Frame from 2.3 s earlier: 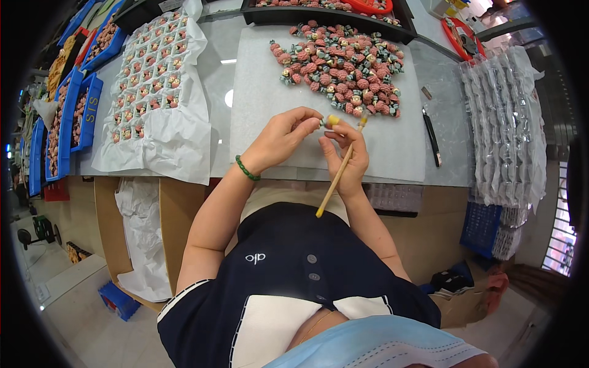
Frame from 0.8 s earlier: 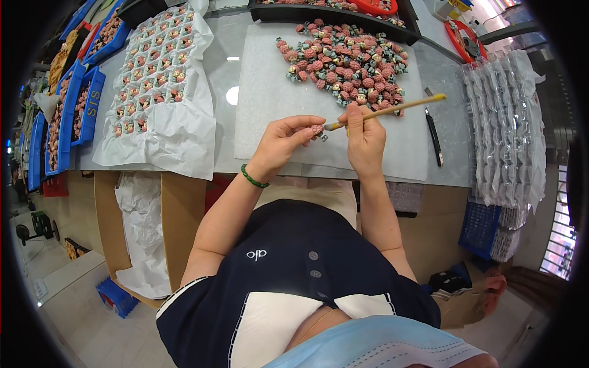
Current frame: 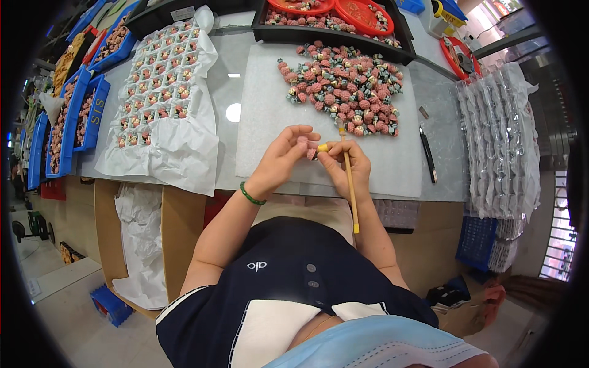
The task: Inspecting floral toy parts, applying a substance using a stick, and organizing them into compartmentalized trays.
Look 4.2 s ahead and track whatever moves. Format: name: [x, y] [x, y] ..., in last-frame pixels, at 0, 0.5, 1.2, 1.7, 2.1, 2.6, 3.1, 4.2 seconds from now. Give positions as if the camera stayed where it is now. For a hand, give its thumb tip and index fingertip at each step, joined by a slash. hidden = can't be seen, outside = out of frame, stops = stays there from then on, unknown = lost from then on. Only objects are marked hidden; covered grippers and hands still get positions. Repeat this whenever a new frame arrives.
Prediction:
wooden brush with yellow end: [350, 180] [327, 184] [304, 179] [327, 171] [337, 180] [343, 178] [332, 184] [369, 137]
small pink toy figurine: [312, 152] [288, 161] [131, 140] [150, 139] [166, 138] stops
small pink toy figurine: hidden hidden hidden hidden hidden [305, 138] [311, 151] [312, 152]
left hand: [309, 146]/[312, 128] [291, 169]/[292, 146] [148, 137]/[139, 128] [180, 121]/[156, 117] [297, 74]/[293, 62] [299, 131]/[306, 129] [302, 144]/[311, 138] [303, 146]/[311, 142]
right hand: [323, 156]/[333, 151] [297, 160]/[309, 154] [279, 155]/[285, 153] [303, 150]/[307, 147] [314, 158]/[320, 157] [322, 152]/[329, 146] [313, 161]/[325, 161] [330, 141]/[321, 148]

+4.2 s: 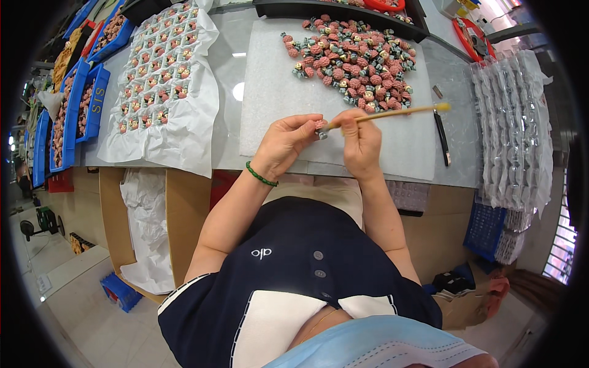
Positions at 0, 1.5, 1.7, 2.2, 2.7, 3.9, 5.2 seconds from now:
wooden brush with yellow end: [387, 114] [390, 118] [391, 126] [376, 145] [367, 160] [352, 161] [375, 160]
small pink toy figurine: [321, 129] [322, 129] [322, 128] [312, 112] [308, 76] stops
left hand: [311, 122]/[320, 117] [311, 123]/[320, 119] [311, 124]/[320, 121] [306, 103]/[319, 100] [315, 65]/[306, 56] [312, 124]/[318, 112] [310, 127]/[316, 117]
right hand: [342, 117]/[332, 124] [341, 120]/[334, 127] [347, 122]/[342, 127] [355, 131]/[344, 123] [364, 136]/[353, 131] [332, 134]/[341, 124] [351, 121]/[344, 121]

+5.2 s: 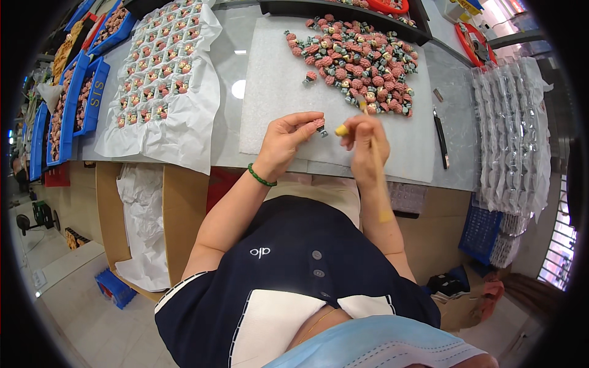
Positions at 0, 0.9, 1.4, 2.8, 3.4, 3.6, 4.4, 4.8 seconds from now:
wooden brush with yellow end: [376, 161] [344, 150] [345, 151] [420, 132] stops
small pink toy figurine: [319, 127] [326, 128] [176, 109] [138, 131] hidden hidden hidden hidden
tissue-lined compartment tray of figurines: [159, 77] [159, 77] [159, 77] [159, 77] [151, 62] [153, 57] [137, 71] [128, 87]
left hand: [314, 127]/[321, 117] [314, 132]/[323, 115] [177, 117]/[162, 100] [96, 185]/[84, 185] [79, 130]/[68, 126] [93, 120]/[83, 111] [117, 150]/[109, 132] [89, 163]/[83, 156]
right hand: [357, 122]/[349, 121] [329, 136]/[346, 130] [303, 142]/[316, 137] [285, 162]/[264, 145] [115, 126]/[116, 115] [128, 99]/[138, 90] [161, 53]/[169, 40] [117, 113]/[107, 95]

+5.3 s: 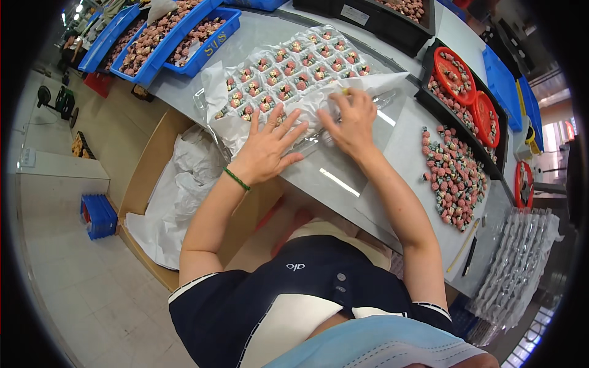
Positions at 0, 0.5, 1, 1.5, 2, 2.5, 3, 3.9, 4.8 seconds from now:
white tissue paper sheet: [182, 193] [182, 193] [182, 193] [169, 189] [251, 85] [392, 57] [504, 194] [498, 329] [534, 300]
left hand: [300, 154]/[306, 124] [273, 160]/[270, 128] [156, 171]/[151, 166] [122, 193]/[116, 194] [218, 264]/[143, 220] [185, 40]/[200, 23] [530, 173]/[524, 173] [501, 358]/[507, 345] unknown
right hand: [322, 114]/[334, 94] [318, 89]/[335, 65] [322, 131]/[332, 108] [305, 154]/[305, 131] [226, 186]/[206, 156] unknown

